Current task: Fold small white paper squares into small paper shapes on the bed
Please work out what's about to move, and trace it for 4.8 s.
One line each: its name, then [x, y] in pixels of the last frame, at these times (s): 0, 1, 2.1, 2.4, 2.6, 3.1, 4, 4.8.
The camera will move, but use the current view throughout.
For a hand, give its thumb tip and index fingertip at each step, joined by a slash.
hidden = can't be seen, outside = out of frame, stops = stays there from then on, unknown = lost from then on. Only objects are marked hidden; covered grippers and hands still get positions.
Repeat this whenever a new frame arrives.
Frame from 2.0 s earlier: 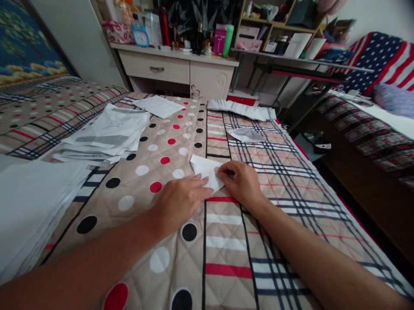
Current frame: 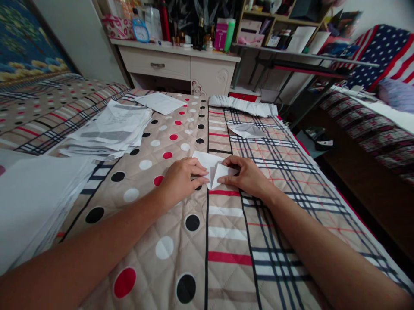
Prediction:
left hand: [207, 179]/[210, 175] [214, 186]/[212, 172] [214, 186]/[217, 178] [213, 186]/[218, 179] [213, 186]/[218, 178] [212, 184]/[214, 182] [209, 180]/[201, 169] [208, 179]/[217, 176]
right hand: [218, 179]/[222, 169] [218, 173]/[223, 169] [220, 169]/[223, 169] [232, 172]/[234, 167] [243, 170]/[241, 168] [217, 173]/[210, 172] [214, 174]/[208, 174] [214, 175]/[214, 165]

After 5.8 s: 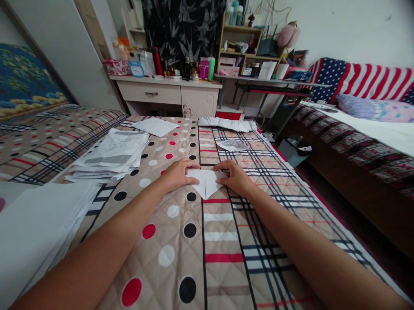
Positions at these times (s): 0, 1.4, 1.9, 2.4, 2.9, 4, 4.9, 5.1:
small folded white paper: [206, 182] [206, 185] [206, 184] [206, 185] [206, 183] [205, 174] [200, 174] [198, 174]
left hand: [198, 182]/[201, 168] [197, 181]/[198, 180] [189, 182]/[197, 187] [198, 185]/[194, 185] [190, 185]/[186, 172] [190, 159]/[191, 164] [187, 157]/[185, 162] [182, 154]/[182, 162]
right hand: [219, 182]/[214, 171] [215, 181]/[213, 181] [222, 180]/[211, 185] [214, 183]/[216, 188] [218, 184]/[225, 175] [213, 174]/[218, 176] [210, 177]/[211, 179] [210, 176]/[212, 182]

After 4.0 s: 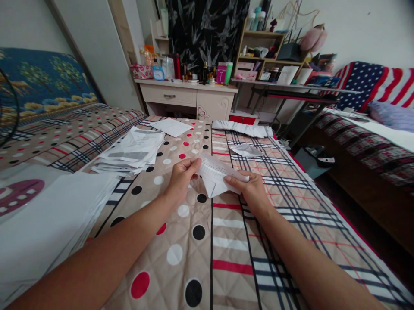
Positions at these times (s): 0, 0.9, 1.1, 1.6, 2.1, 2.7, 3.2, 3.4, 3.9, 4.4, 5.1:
small folded white paper: [217, 177] [211, 176] [210, 176] [225, 166] [217, 165] [219, 182] [217, 184] [217, 187] stops
left hand: [203, 161]/[203, 165] [200, 158]/[197, 163] [195, 155]/[195, 163] [219, 183]/[228, 169] [215, 167]/[210, 163] [207, 180]/[204, 175] [206, 179]/[209, 172] [205, 178]/[206, 176] [197, 177]/[203, 181] [193, 178]/[200, 184] [196, 182]/[200, 186]
right hand: [225, 178]/[230, 180] [222, 181]/[222, 183] [222, 179]/[223, 186] [230, 170]/[230, 177] [228, 171]/[234, 163] [231, 180]/[238, 183] [231, 181]/[228, 178] [234, 182]/[229, 181] [239, 184]/[229, 185] [239, 185]/[229, 189] [234, 189]/[230, 190]

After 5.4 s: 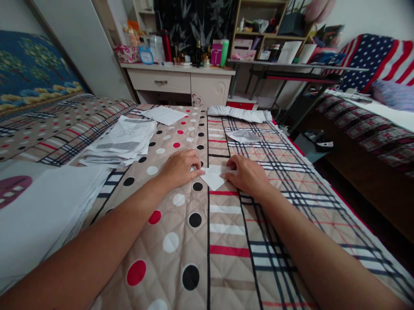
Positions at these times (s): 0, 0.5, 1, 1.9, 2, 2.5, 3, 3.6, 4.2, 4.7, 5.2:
small folded white paper: [214, 177] [214, 164] [216, 165] [217, 167] [217, 164] [219, 161] [218, 161] [216, 167] [217, 176] [218, 175] [210, 169]
left hand: [203, 172]/[198, 169] [207, 162]/[202, 161] [214, 164]/[209, 165] [209, 162]/[209, 165] [209, 160]/[209, 162] [207, 156]/[203, 154] [202, 154]/[203, 154] [214, 167]/[213, 167] [213, 166]/[208, 170] [203, 166]/[201, 169] [185, 143]/[182, 146]
right hand: [225, 173]/[229, 167] [224, 163]/[231, 165] [223, 163]/[223, 165] [226, 164]/[224, 168] [228, 162]/[227, 166] [232, 158]/[232, 163] [231, 159]/[231, 163] [219, 166]/[220, 169] [228, 158]/[232, 160] [231, 159]/[235, 160] [224, 173]/[231, 176]

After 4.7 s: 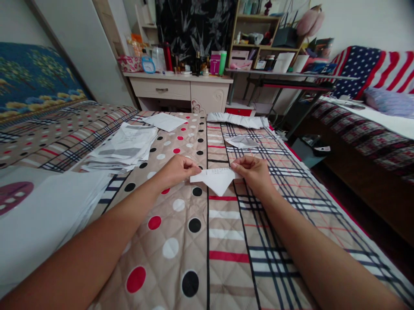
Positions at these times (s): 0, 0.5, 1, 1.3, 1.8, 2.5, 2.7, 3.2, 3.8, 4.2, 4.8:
small folded white paper: [217, 180] [209, 174] [208, 165] [209, 169] [209, 171] [213, 175] [215, 177] [213, 183] stops
left hand: [203, 171]/[200, 174] [185, 149]/[182, 152] [214, 162]/[215, 162] [214, 167]/[217, 164] [215, 168]/[215, 163] [212, 169]/[207, 165] [213, 170]/[209, 166] [215, 168]/[211, 169] [219, 171]/[214, 176] [220, 172]/[216, 180] [219, 178]/[217, 180]
right hand: [229, 164]/[233, 166] [223, 179]/[229, 181] [212, 181]/[215, 181] [212, 180]/[214, 183] [216, 177]/[213, 184] [221, 168]/[215, 175] [223, 166]/[218, 176] [217, 174]/[227, 186] [219, 172]/[229, 184] [217, 170]/[219, 180] [216, 173]/[219, 181]

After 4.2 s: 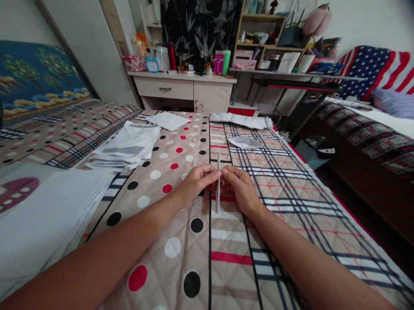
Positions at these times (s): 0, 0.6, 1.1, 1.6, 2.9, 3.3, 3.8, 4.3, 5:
small folded white paper: [219, 181] [218, 182] [219, 183] [220, 184] [222, 179] [218, 178] [226, 175] [215, 169] [217, 168]
left hand: [223, 172]/[219, 180] [222, 178]/[220, 180] [223, 179]/[219, 181] [222, 180]/[218, 183] [214, 177]/[220, 178] [207, 179]/[211, 180] [217, 199]/[225, 190] unknown
right hand: [220, 170]/[222, 181] [220, 173]/[222, 181] [220, 177]/[223, 183] [223, 178]/[227, 186] [226, 177]/[229, 183] [227, 181]/[228, 186] [230, 178]/[229, 182] [228, 161]/[225, 161] [220, 175]/[220, 179]

